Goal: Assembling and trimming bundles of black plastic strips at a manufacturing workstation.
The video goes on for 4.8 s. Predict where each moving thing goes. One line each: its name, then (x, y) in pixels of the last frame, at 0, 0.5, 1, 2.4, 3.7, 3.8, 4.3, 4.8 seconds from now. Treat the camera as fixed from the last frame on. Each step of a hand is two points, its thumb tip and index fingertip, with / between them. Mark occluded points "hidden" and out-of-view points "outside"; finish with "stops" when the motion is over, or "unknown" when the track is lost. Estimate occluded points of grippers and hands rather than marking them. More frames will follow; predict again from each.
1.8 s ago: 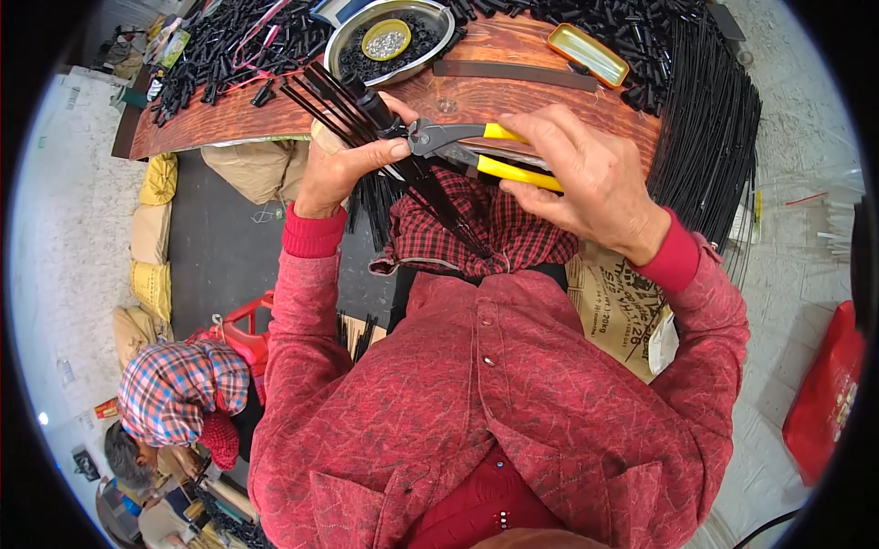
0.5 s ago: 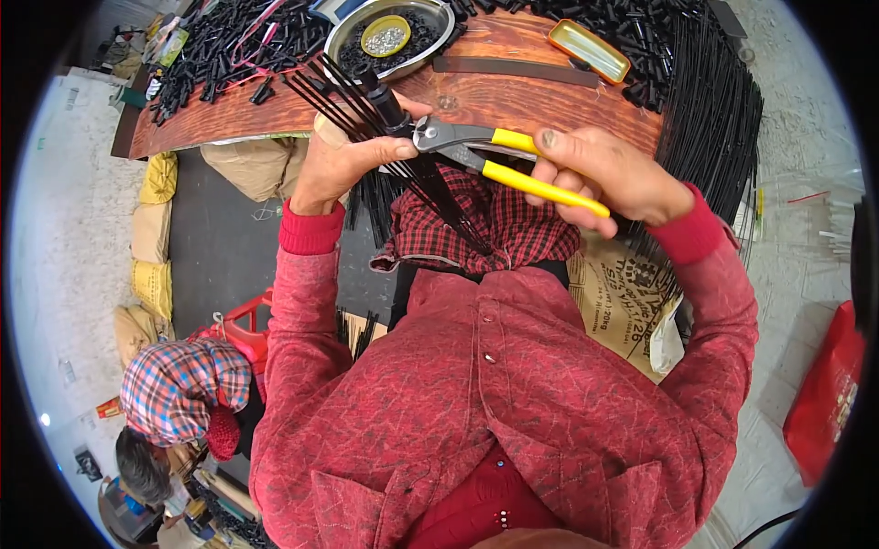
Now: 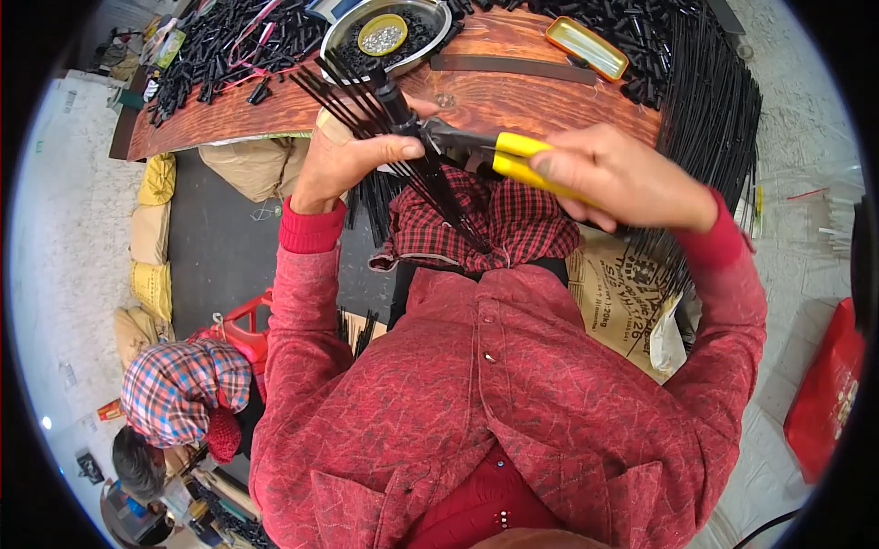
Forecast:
bundle of black umbrella ribs: (420, 167) (423, 171) (423, 142) (351, 154) (388, 146) (404, 158) (411, 151) (410, 154)
yellow-handled pliers: (500, 154) (488, 178) (527, 141) (386, 33) (419, 64) (438, 65) (457, 130) (457, 132)
left hand: (420, 147)/(423, 110) (409, 169)/(424, 124) (407, 99)/(441, 82) (313, 123)/(345, 107) (362, 104)/(392, 79) (387, 107)/(403, 81) (432, 108)/(422, 82) (430, 114)/(424, 91)
right hand: (534, 178)/(535, 184) (532, 162)/(511, 245) (541, 164)/(530, 169) (400, 33)/(406, 25) (394, 95)/(398, 105) (410, 100)/(420, 106) (462, 126)/(458, 103) (450, 129)/(445, 107)

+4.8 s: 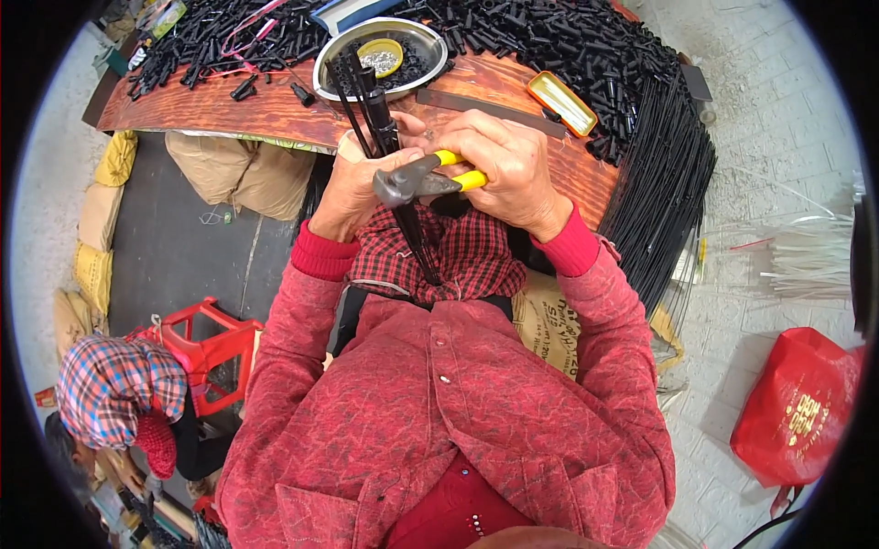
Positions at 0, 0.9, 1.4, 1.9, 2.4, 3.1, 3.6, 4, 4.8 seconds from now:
bundle of black umbrella ribs: (394, 183) (401, 181) (405, 181) (405, 182) (405, 180) (414, 187) (411, 184) (411, 184) (421, 169)
yellow-handled pliers: (446, 170) (474, 124) (466, 118) (464, 117) (462, 119) (475, 116) (493, 160) stops
left hand: (420, 149)/(416, 125) (419, 146)/(425, 115) (411, 136)/(427, 108) (414, 137)/(427, 110) (412, 140)/(423, 116) (421, 144)/(435, 109) (419, 141)/(434, 117) (417, 137)/(433, 120) (432, 130)/(423, 118)
right hand: (439, 166)/(441, 145) (440, 141)/(439, 142) (429, 124)/(419, 127) (425, 126)/(415, 120) (426, 129)/(413, 120) (447, 135)/(431, 129) (485, 174)/(480, 181) (483, 170)/(478, 173) (490, 162)/(506, 162)

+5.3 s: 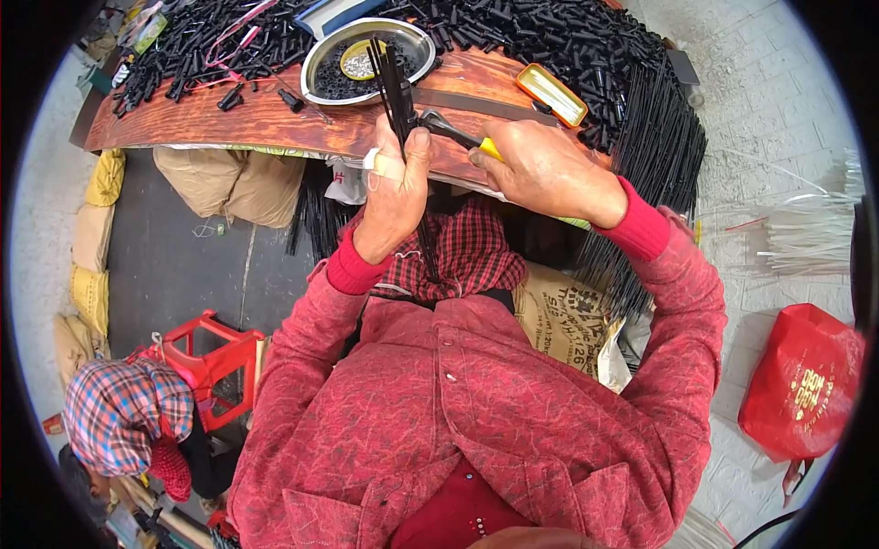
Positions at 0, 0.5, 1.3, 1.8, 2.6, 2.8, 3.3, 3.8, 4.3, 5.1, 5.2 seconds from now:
bundle of black umbrella ribs: (415, 172) (404, 181) (411, 190) (409, 188) (410, 191) (403, 193) (399, 194) (407, 197) (402, 201) (150, 204) (241, 170)
yellow-handled pliers: (486, 148) (481, 137) (480, 135) (491, 151) (474, 163) (447, 170) (456, 163) (464, 170) (457, 159) (526, 153) (526, 153)
left hand: (421, 130)/(410, 113) (388, 119)/(413, 109) (402, 132)/(414, 133) (392, 128)/(418, 122) (396, 137)/(410, 132) (376, 129)/(390, 121) (369, 137)/(399, 141) (374, 139)/(399, 142) (370, 143)/(386, 146) (47, 260)/(55, 224) (78, 232)/(88, 208)
right hand: (488, 156)/(502, 163) (464, 144)/(470, 133) (480, 144)/(488, 132) (465, 159)/(489, 181) (452, 171)/(474, 195) (424, 178)/(442, 192) (437, 165)/(461, 193) (441, 179)/(462, 201) (443, 170)/(451, 189) (448, 281)/(440, 262) (418, 289)/(406, 223)

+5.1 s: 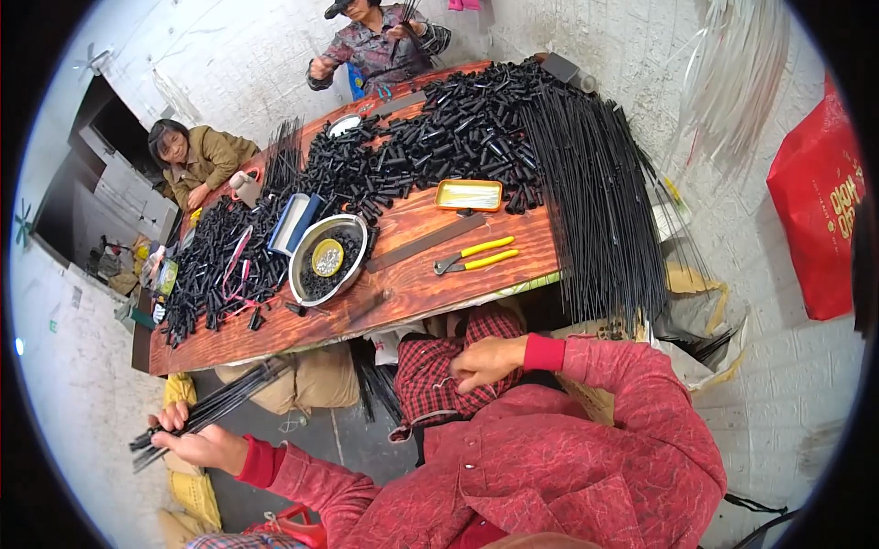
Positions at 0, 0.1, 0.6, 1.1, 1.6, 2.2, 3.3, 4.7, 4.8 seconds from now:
bundle of black umbrella ribs: (222, 401) (278, 368) (466, 301) (440, 292) (422, 302) (402, 315) (393, 321) (383, 342) (383, 353)
left hand: (152, 435)/(154, 415) (173, 421)/(177, 406) (475, 365)/(480, 356) (413, 341)/(422, 351) (384, 244)/(358, 213) (365, 254)/(343, 226) (349, 265)/(346, 251) (358, 314)/(342, 290) (363, 339)/(344, 315)
right hand: (465, 388)/(457, 377) (427, 405)/(399, 362) (429, 284)/(416, 296) (413, 301)/(408, 310) (398, 309)/(396, 300) (371, 242)/(366, 228) (364, 247)/(364, 250) (378, 319)/(366, 303) (385, 344)/(373, 324)

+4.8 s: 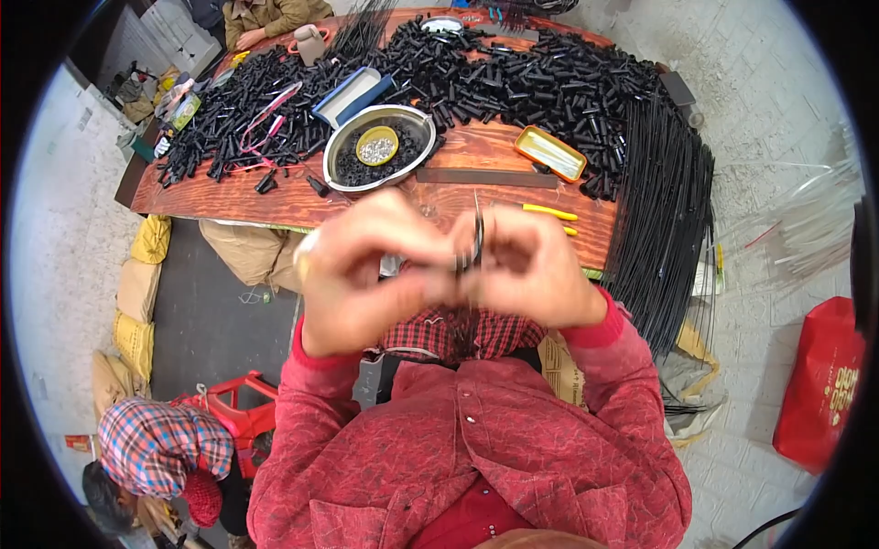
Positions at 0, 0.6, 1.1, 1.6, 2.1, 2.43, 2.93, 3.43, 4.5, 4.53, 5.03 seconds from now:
bundle of black umbrella ribs: (461, 302) (453, 257) (470, 244) (477, 256) (472, 244) (459, 247) (452, 259) (452, 255) stops
small round black plastic cap: hidden hidden hidden hidden hidden (417, 97) (411, 129) (414, 137) (412, 133) (413, 133) (420, 134)
left hand: (448, 277)/(440, 239) (384, 136)/(395, 133) (420, 148)/(418, 139) (414, 148)/(412, 143) (415, 122)/(409, 112) (395, 94)/(426, 79) (389, 139)/(420, 111) (394, 129)/(421, 122) (391, 132)/(413, 115) (391, 129)/(413, 114) (405, 121)/(432, 117)
right hand: (460, 288)/(455, 258) (456, 270)/(451, 238) (478, 261)/(489, 233) (478, 250)/(483, 231) (477, 205)/(458, 189) (454, 185)/(439, 173) (444, 188)/(427, 176) (433, 188)/(424, 180) (433, 186)/(424, 180) (433, 185)/(425, 181) (435, 184)/(429, 174)

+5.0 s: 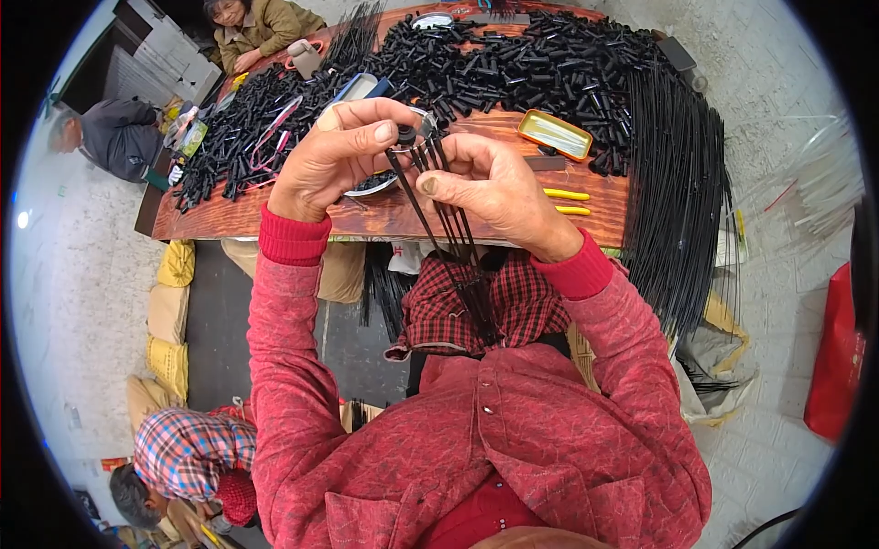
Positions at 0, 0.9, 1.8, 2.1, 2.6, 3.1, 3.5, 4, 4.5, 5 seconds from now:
small round black plastic cap: (405, 136) (411, 143) (418, 139) (426, 142) (437, 144) (438, 144) (417, 164) (406, 119) (396, 126) (382, 134)
left hand: (388, 126)/(414, 118) (395, 127)/(411, 126) (408, 164)/(409, 122) (412, 162)/(411, 120) (416, 167)/(416, 135) (412, 159)/(421, 133) (404, 177)/(413, 152) (405, 135)/(410, 110) (394, 140)/(406, 115) (400, 144)/(403, 120)
right hand: (424, 182)/(420, 172) (431, 178)/(417, 176) (433, 172)/(423, 169) (443, 179)/(425, 172) (452, 183)/(430, 175) (453, 182)/(434, 177) (433, 199)/(419, 199) (417, 161)/(426, 149) (413, 160)/(432, 168) (398, 168)/(434, 185)

